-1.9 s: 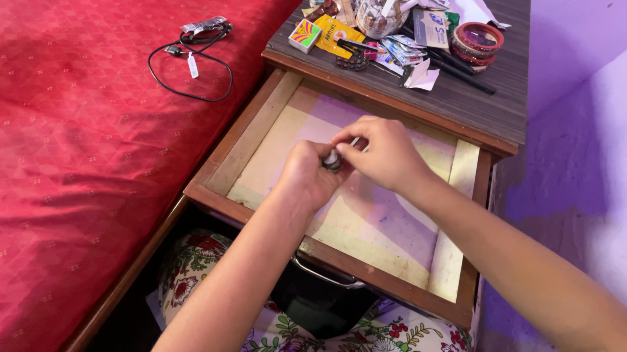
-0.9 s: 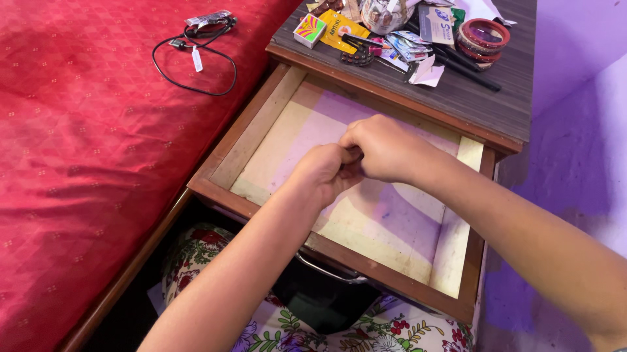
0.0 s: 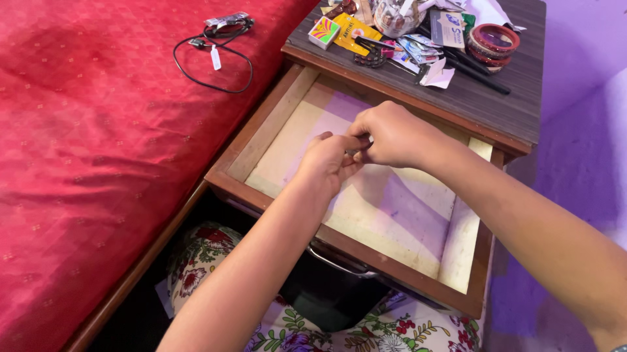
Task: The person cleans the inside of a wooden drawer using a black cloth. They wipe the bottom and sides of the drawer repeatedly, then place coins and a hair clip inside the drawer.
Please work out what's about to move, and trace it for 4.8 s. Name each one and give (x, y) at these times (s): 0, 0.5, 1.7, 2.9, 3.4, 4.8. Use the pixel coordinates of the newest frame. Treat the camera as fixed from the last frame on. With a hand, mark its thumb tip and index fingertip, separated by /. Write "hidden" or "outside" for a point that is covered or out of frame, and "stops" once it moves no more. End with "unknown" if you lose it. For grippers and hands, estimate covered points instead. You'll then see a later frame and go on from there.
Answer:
stack of silver coins: hidden (327, 148) (304, 145) (282, 145) (277, 144) (244, 183)
left hand: (358, 141)/(330, 134) (338, 134)/(335, 126) (308, 128)/(310, 122) (241, 109)/(268, 104) (240, 109)/(266, 103) (236, 110)/(262, 105)
right hand: (361, 161)/(350, 140) (339, 158)/(339, 142) (316, 155)/(306, 141) (303, 152)/(298, 143) (299, 159)/(294, 147) (263, 180)/(257, 159)

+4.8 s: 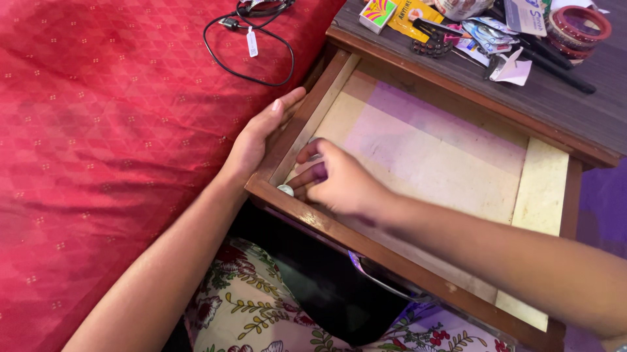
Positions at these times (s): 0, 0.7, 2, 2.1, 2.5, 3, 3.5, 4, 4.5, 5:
stack of silver coins: (285, 191) (290, 199) (290, 199) (290, 199) (300, 201) (306, 197) (303, 201) (300, 190) stops
pair of black pens: (555, 66) (555, 66) (555, 66) (555, 66) (555, 66) (555, 66) (555, 66) (555, 66) (555, 66) (536, 70)
left hand: (278, 104)/(303, 95) (278, 103)/(305, 95) (308, 141)/(307, 106) (307, 146)/(305, 113) (306, 156)/(312, 126) (306, 215)/(291, 168) (314, 217)/(300, 164) (318, 209)/(307, 147) (505, 148)/(516, 88) (522, 118)/(517, 97)
right hand: (307, 187)/(299, 162) (311, 163)/(321, 148) (317, 176)/(314, 171) (312, 171)/(308, 167) (307, 181)/(305, 181) (312, 187)/(306, 182) (323, 195)/(303, 186) (340, 200)/(321, 166) (596, 64)/(597, 48) (536, 94)/(548, 92)

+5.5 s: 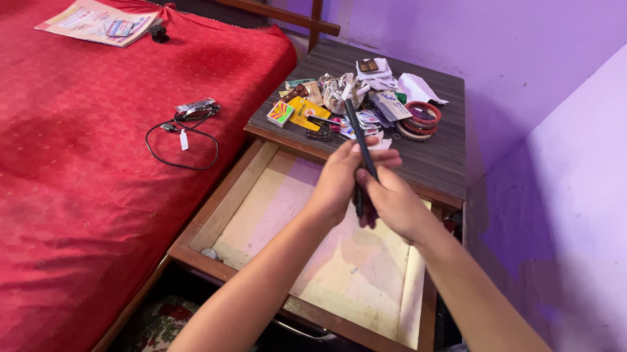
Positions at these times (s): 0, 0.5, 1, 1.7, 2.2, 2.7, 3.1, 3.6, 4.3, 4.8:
pair of black pens: (362, 156) (325, 167) (303, 195) (291, 181) (285, 196) (277, 179) (272, 170) (265, 157) stops
thin black cosmetic pencil with clear cap: (327, 121) (325, 119) (322, 117) (270, 146) (221, 138) (248, 159) hidden hidden hidden (282, 156)
bunch of blue and white sachets: (367, 121) (367, 121) (367, 121) (367, 121) (367, 121) (367, 121) (367, 121) (367, 121) (367, 121) (353, 119)
left hand: (356, 148)/(374, 145) (308, 123)/(327, 130) (279, 132)/(289, 155) (265, 130)/(263, 120) (180, 106)/(200, 114) (221, 124)/(234, 129) (267, 151)/(271, 140) (264, 148)/(279, 152) (294, 157)/(292, 150) (313, 159)/(316, 155)
right hand: (363, 172)/(357, 185) (321, 186)/(316, 200) (337, 125)/(338, 118) (292, 172)/(295, 163) (302, 190)/(303, 205) (272, 159)/(270, 163) (282, 189)/(273, 196) (282, 174)/(279, 166) (344, 113)/(355, 99) (352, 128)/(361, 110)

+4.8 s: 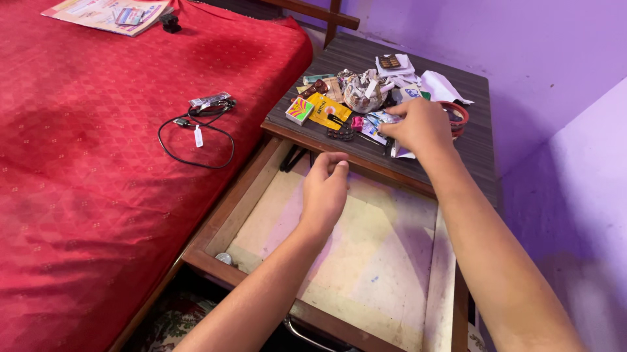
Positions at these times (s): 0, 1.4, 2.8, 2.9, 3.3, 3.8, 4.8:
bunch of blue and white sachets: (384, 120) (324, 154) (321, 167) (328, 164) (333, 163) (323, 149) (332, 176)
white sachet with a printed portrait: (373, 131) (382, 130) (324, 166) (332, 161) (338, 161) (326, 147) (332, 175)
small silver foil packet: hidden hidden (404, 100) (402, 100) (425, 72) (340, 157) (338, 179)
left hand: (345, 162)/(347, 158) (343, 148)/(338, 148) (322, 139)/(332, 149) (330, 138)/(343, 147) (340, 135)/(352, 146) (333, 127)/(347, 133) (338, 154)/(345, 153)
right hand: (383, 130)/(392, 111) (384, 136)/(387, 119) (394, 122)/(407, 108) (391, 123)/(404, 108) (441, 66)/(440, 69) (344, 129)/(353, 128) (344, 212)/(346, 165)

